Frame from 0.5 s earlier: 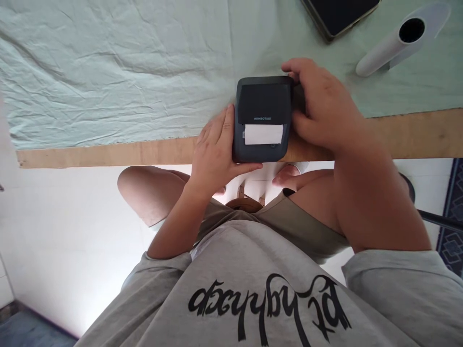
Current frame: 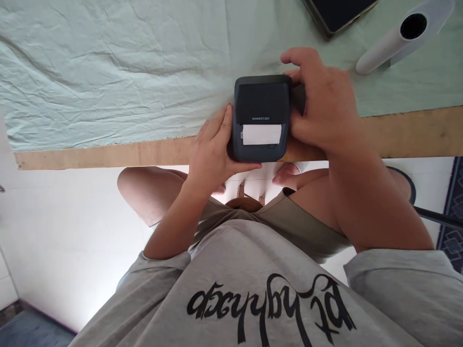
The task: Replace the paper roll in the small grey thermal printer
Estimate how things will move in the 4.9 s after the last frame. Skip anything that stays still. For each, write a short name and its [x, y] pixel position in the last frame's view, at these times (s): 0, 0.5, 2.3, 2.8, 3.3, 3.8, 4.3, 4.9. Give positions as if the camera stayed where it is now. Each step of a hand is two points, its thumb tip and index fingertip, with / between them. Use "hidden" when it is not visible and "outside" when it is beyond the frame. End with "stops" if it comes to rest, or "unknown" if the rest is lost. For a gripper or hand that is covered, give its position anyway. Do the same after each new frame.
white paper roll with narrow core: hidden hidden [315, 42] [333, 55] [329, 68] stops
white paper roll with wide black core: [396, 42] [396, 42] [396, 42] [396, 42] [396, 42] [400, 42] [339, 62] [260, 87]
left hand: [264, 168]/[241, 108] [258, 159]/[233, 101] [244, 147]/[239, 105] [246, 147]/[236, 105] stops
right hand: [289, 111]/[276, 65] [299, 95]/[279, 60] [313, 28]/[292, 26] [301, 76]/[315, 59] unknown

